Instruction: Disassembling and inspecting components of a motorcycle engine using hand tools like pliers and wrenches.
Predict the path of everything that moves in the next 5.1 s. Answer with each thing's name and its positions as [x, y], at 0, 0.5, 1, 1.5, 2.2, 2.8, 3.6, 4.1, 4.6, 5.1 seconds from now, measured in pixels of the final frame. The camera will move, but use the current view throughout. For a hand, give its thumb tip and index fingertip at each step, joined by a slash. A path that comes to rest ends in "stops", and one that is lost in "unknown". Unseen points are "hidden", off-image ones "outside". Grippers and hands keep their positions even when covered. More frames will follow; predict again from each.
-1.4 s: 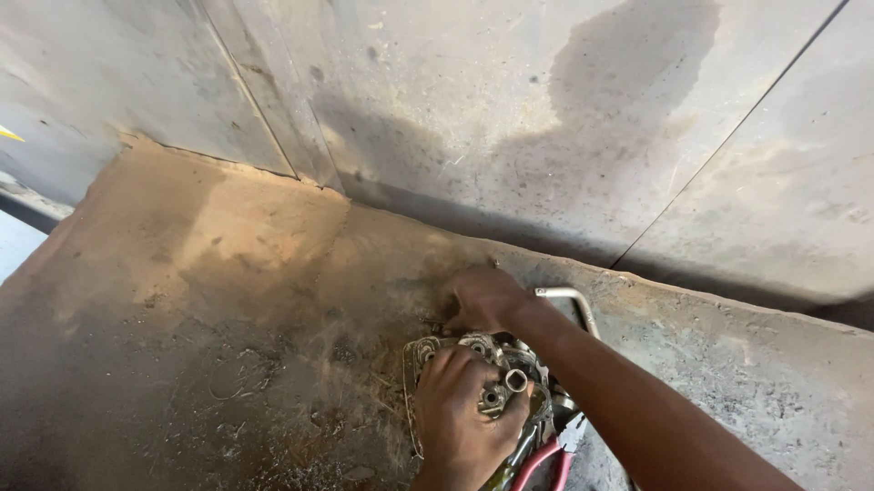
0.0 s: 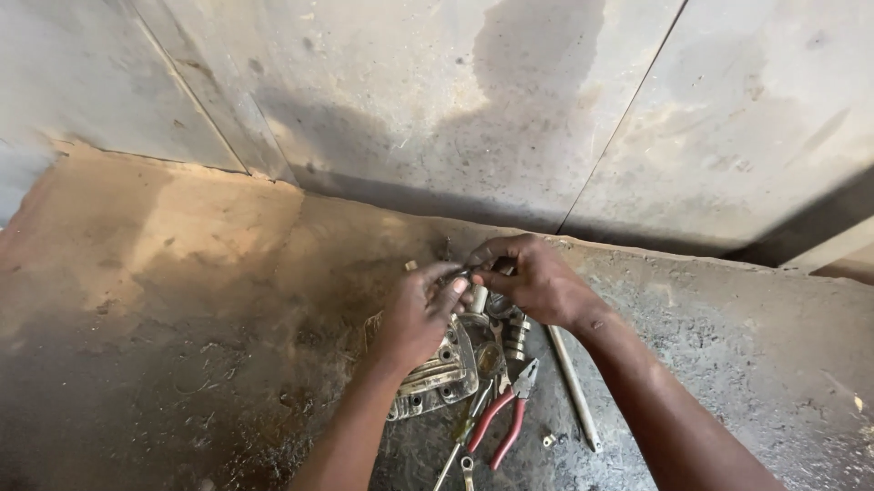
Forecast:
dark rocker arm: [463, 273] [449, 267] [443, 272] [444, 271] [439, 272] [437, 275] [439, 268] [443, 277] [434, 274] [434, 272]
oval tappet cover with yellow inside: hidden [501, 346] [517, 329] [526, 304] stops
red-handled pliers: [509, 406] [509, 406] [509, 406] [509, 406] [509, 406] [515, 441] [515, 438] [511, 448] stops
left hand: [462, 288]/[465, 275] [448, 287]/[444, 268] [449, 287]/[443, 269] [452, 288]/[444, 272] [450, 281]/[442, 269] stops
right hand: [467, 278]/[463, 275] [486, 358]/[483, 340] [518, 315]/[527, 314] [529, 296]/[535, 293] [505, 395]/[502, 390] [508, 412]/[499, 404] [507, 401]/[503, 386] [473, 307]/[473, 295] [464, 299]/[470, 291] [458, 296]/[458, 289]

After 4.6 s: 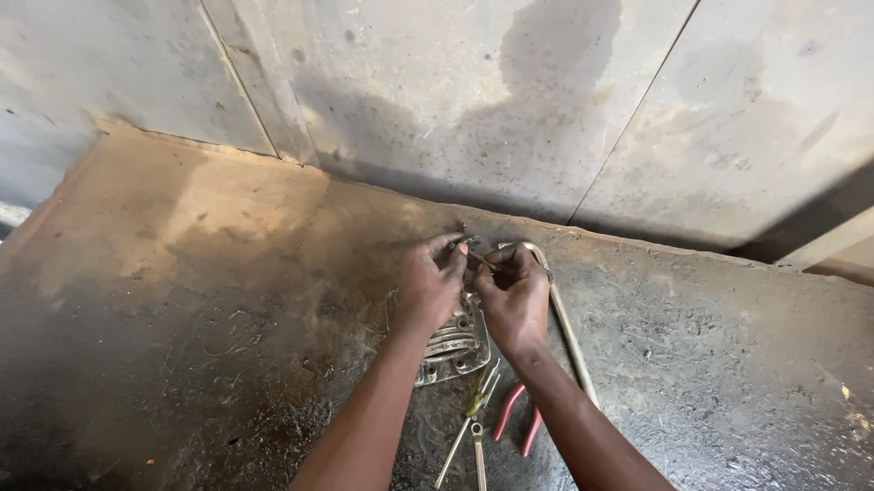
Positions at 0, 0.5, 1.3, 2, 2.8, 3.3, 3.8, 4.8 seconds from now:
dark rocker arm: [457, 244] [458, 243] [463, 243] [470, 244] [468, 246] [481, 247] [504, 223] hidden
left hand: [470, 251]/[468, 240] [468, 252]/[468, 239] [470, 248]/[469, 238] [468, 256]/[473, 241] [462, 251]/[476, 242] [468, 258]/[474, 245] [468, 241]/[458, 220] [446, 244]/[451, 227]
right hand: [484, 269]/[489, 262] [478, 268]/[478, 261] [471, 269]/[475, 267] [472, 263]/[471, 264] [466, 277]/[472, 248] [467, 270]/[480, 236] [496, 241]/[495, 219] [479, 232]/[471, 237]

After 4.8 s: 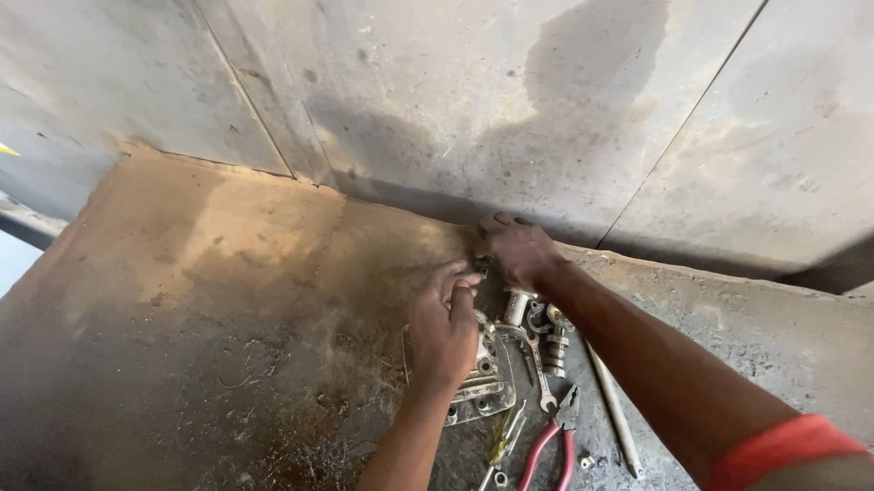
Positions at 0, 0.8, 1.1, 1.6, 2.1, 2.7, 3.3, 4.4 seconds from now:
yellow-handled screwdriver: [493, 464] [493, 464] [493, 464] [493, 464] [477, 458] stops
right hand: [501, 256]/[492, 261] [486, 278]/[486, 276] [518, 293]/[523, 268] [514, 438]/[510, 386] [508, 441]/[522, 412] [520, 426]/[530, 384] [534, 425]/[525, 392] [499, 309]/[510, 290]

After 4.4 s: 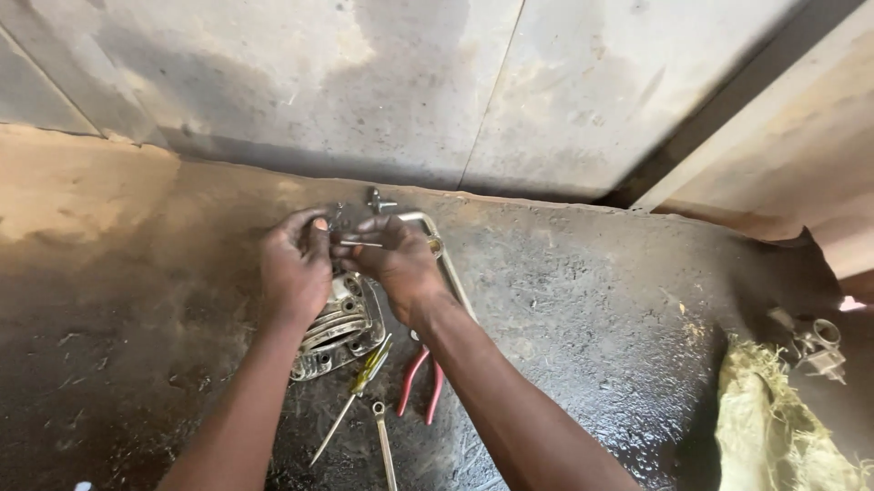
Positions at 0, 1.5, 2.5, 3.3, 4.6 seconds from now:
dark rocker arm: [335, 221] [330, 218] [334, 221] [328, 225] [349, 208]
left hand: [321, 226]/[331, 215] [322, 229]/[325, 220] [324, 228]/[329, 222] [330, 230]/[335, 227] [328, 232]/[320, 197]
right hand: [350, 246]/[360, 226] [372, 237]/[372, 236] [333, 256]/[345, 259] [338, 252]/[346, 230] [363, 228]/[367, 221]

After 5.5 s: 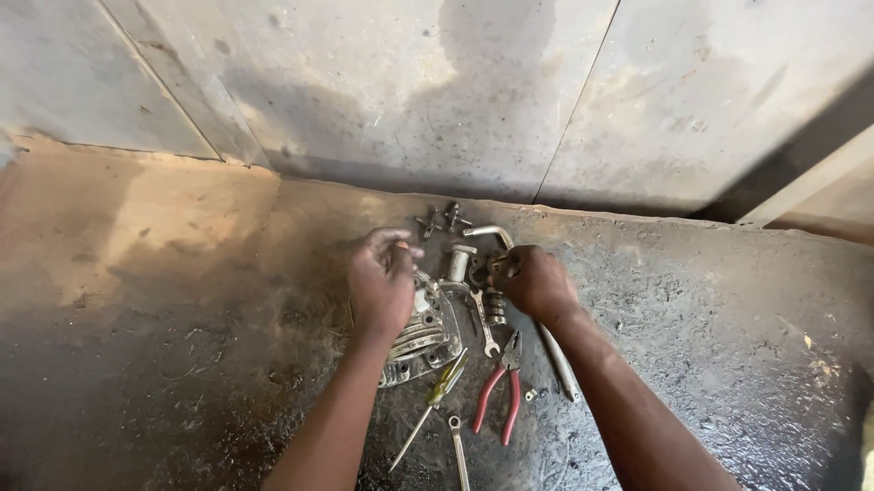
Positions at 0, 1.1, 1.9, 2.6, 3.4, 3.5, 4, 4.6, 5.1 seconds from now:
L-shaped socket wrench handle: [550, 341] [550, 341] [550, 341] [537, 274] [527, 290] [533, 290] [514, 274] [520, 269] [527, 232]
steel socket: hidden hidden hidden hidden hidden hidden hidden [397, 251] [417, 249]
oval tappet cover with yellow inside: [503, 265] [504, 263] [533, 240] [539, 236] stops
flanged metal intake pipe: [459, 265] [459, 265] [459, 265] [459, 265] [459, 265] [459, 265] [459, 265] [468, 259] [475, 256]
left hand: [404, 251]/[413, 238] [402, 250]/[412, 239] [401, 250]/[413, 240] [401, 250]/[411, 242] [398, 248]/[410, 240] [398, 249]/[410, 239] [398, 251]/[404, 238] [375, 250]/[380, 233] [400, 238]/[386, 224]
right hand: [494, 282]/[499, 280] [519, 288]/[508, 245] [520, 262]/[530, 253] [517, 248]/[524, 252] [483, 272]/[489, 271] [494, 266]/[494, 271] [470, 254]/[465, 247] [486, 249]/[481, 236] [512, 234]/[502, 227]

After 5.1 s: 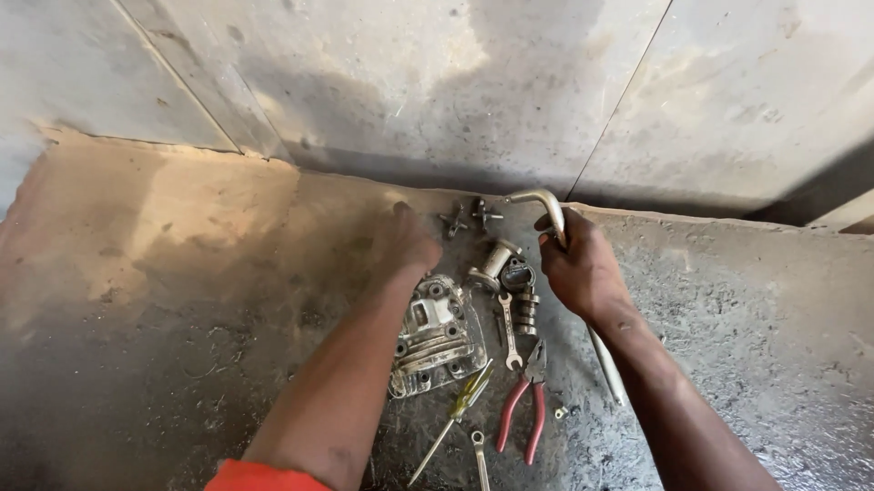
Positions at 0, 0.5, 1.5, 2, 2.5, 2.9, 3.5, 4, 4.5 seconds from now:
L-shaped socket wrench handle: [578, 280] [576, 306] [555, 339] [539, 348] [545, 352] [550, 338] [537, 357] [570, 355] [567, 377]
steel socket: [439, 258] [460, 256] [475, 290] [476, 297] [482, 290] [481, 293] [477, 280] [468, 272] [447, 257]
left hand: [422, 238]/[407, 223] [450, 274]/[450, 262] [463, 313]/[471, 287] [468, 312]/[473, 295] [469, 319]/[476, 305] [471, 314]/[476, 301] [464, 304]/[472, 282] [462, 297]/[465, 272] [448, 281]/[454, 259]
right hand: [545, 240]/[534, 231] [534, 256]/[525, 255] [532, 274]/[501, 264] [494, 325]/[482, 292] [503, 315]/[487, 267] [520, 279]/[491, 256] [510, 306]/[495, 271] [533, 303]/[534, 280] [532, 318]/[535, 306]

